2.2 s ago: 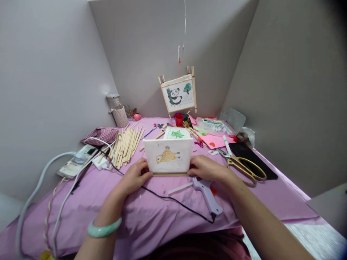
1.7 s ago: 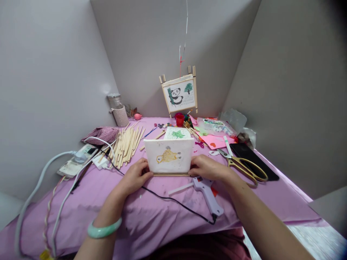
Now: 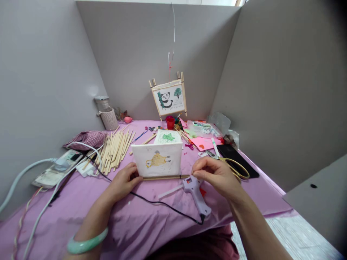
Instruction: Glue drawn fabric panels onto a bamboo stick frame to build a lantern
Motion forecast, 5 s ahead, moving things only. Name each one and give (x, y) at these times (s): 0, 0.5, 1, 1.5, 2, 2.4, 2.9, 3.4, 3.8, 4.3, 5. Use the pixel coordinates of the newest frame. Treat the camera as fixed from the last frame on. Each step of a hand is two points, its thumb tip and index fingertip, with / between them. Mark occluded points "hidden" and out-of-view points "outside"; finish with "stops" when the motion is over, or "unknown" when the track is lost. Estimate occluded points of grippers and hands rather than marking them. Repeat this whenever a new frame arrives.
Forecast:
fabric lantern panels with yellow bird drawing and bamboo posts: (158, 160) (158, 160) (159, 160) (159, 161) (159, 160) (159, 160) (160, 159) (161, 156) (163, 145) (161, 146) (164, 150)
left hand: (142, 177)/(142, 178) (143, 177)/(144, 176) (142, 177)/(144, 177) (142, 177)/(144, 177) (142, 177)/(142, 178) (142, 179)/(142, 178) (139, 180)/(139, 179) (133, 172)/(133, 174) (129, 147)/(129, 147) (134, 128)/(139, 128) (140, 130)/(142, 125)
right hand: (194, 172)/(196, 174) (193, 159)/(193, 165) (179, 176)/(178, 174) (182, 176)/(178, 177) (184, 173)/(183, 176) (179, 173)/(177, 172) (177, 167)/(177, 166) (178, 153)/(177, 151) (183, 154)/(182, 149) (181, 162)/(183, 166) (181, 165)/(180, 168)

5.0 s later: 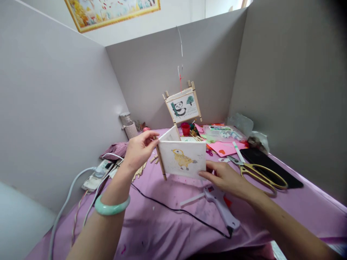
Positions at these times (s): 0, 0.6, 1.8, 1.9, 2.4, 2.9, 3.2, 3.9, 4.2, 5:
fabric lantern panels with yellow bird drawing and bamboo posts: (182, 157) (180, 157) (171, 153) (171, 154) (169, 156) (168, 149) (169, 152) (170, 154) (165, 160) (164, 161)
left hand: (158, 141)/(160, 136) (158, 139)/(157, 139) (150, 135)/(149, 136) (150, 135)/(149, 135) (149, 136)/(148, 136) (142, 139)/(141, 138) (144, 144)/(144, 144) (148, 136)/(148, 135) (147, 139)/(147, 138) (145, 142)/(143, 140)
right hand: (201, 172)/(200, 175) (199, 169)/(206, 175) (190, 159)/(201, 167) (190, 161)/(200, 168) (188, 163)/(195, 170) (183, 146)/(191, 152) (180, 144)/(187, 150) (186, 159)/(196, 164) (180, 177)/(180, 176) (181, 182)/(181, 181)

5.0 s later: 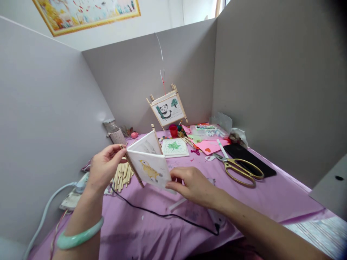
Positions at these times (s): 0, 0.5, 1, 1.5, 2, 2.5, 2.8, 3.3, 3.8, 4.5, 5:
fabric lantern panels with yellow bird drawing and bamboo posts: (149, 167) (151, 167) (149, 164) (113, 146) (107, 154) (146, 159) (158, 160) (160, 159) stops
tied pair of bamboo sticks: hidden hidden hidden (151, 156) (148, 157) (193, 143) (194, 143) (191, 153) (190, 155) (187, 158) (187, 157)
left hand: (127, 149)/(126, 147) (128, 149)/(127, 148) (124, 143)/(124, 142) (80, 126)/(80, 123) (73, 134)/(73, 132) (118, 140)/(119, 139) (131, 144)/(132, 143) (134, 146)/(133, 144) (135, 148)/(135, 146) (136, 150)/(136, 148) (136, 150)/(137, 148)
right hand: (166, 186)/(168, 186) (196, 146)/(196, 150) (182, 156)/(183, 158) (155, 155)/(155, 151) (150, 152)/(150, 151) (188, 137)/(184, 132) (190, 144)/(191, 150) (187, 163)/(186, 168) (190, 173)/(184, 173) (186, 171)/(184, 174) (185, 170)/(183, 173)

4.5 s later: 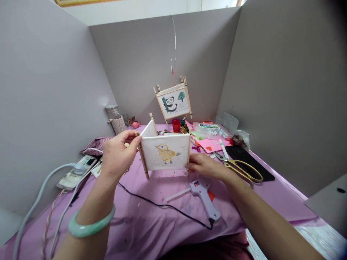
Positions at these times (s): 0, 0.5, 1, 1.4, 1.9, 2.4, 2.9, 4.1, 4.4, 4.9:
fabric lantern panels with yellow bird drawing and bamboo posts: (165, 152) (165, 152) (165, 152) (164, 151) (164, 150) (161, 149) (158, 147) (160, 158) (159, 159) (159, 163)
tied pair of bamboo sticks: (189, 153) (190, 152) (190, 152) (188, 148) (188, 149) (185, 148) (184, 142) (160, 141) (160, 142) (158, 145)
left hand: (140, 138)/(140, 136) (140, 138)/(140, 137) (138, 138)/(139, 137) (137, 136)/(139, 136) (137, 135)/(138, 135) (135, 134)/(135, 132) (131, 133)/(131, 130) (141, 167)/(137, 166) (142, 171)/(140, 171) (143, 178)/(145, 180)
right hand: (187, 166)/(184, 168) (186, 164)/(183, 168) (186, 162)/(185, 167) (185, 160)/(185, 165) (184, 159)/(185, 164) (181, 159)/(181, 163) (182, 154)/(185, 159) (176, 151)/(183, 146) (172, 148)/(172, 142) (171, 150)/(172, 146)

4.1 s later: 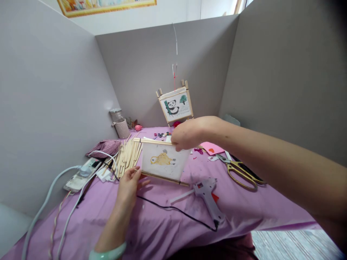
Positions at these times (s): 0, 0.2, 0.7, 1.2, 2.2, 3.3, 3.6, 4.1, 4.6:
fabric lantern panels with yellow bird drawing and bamboo posts: (164, 160) (163, 161) (163, 165) (164, 166) (166, 165) (168, 165) (168, 167) (168, 165) (165, 153)
tied pair of bamboo sticks: (164, 143) (164, 144) (162, 147) (160, 150) (169, 148) (170, 148) (172, 150) (173, 153) (171, 150)
left hand: (145, 169)/(142, 168) (146, 173)/(144, 173) (148, 180)/(149, 181) (140, 158)/(141, 154) (154, 150)/(158, 149) (157, 152)/(160, 151) (157, 153)/(160, 152) (156, 154)/(160, 153) (153, 152)/(161, 150)
right hand: (180, 153)/(187, 148) (176, 150)/(176, 144) (175, 152)/(176, 148) unknown

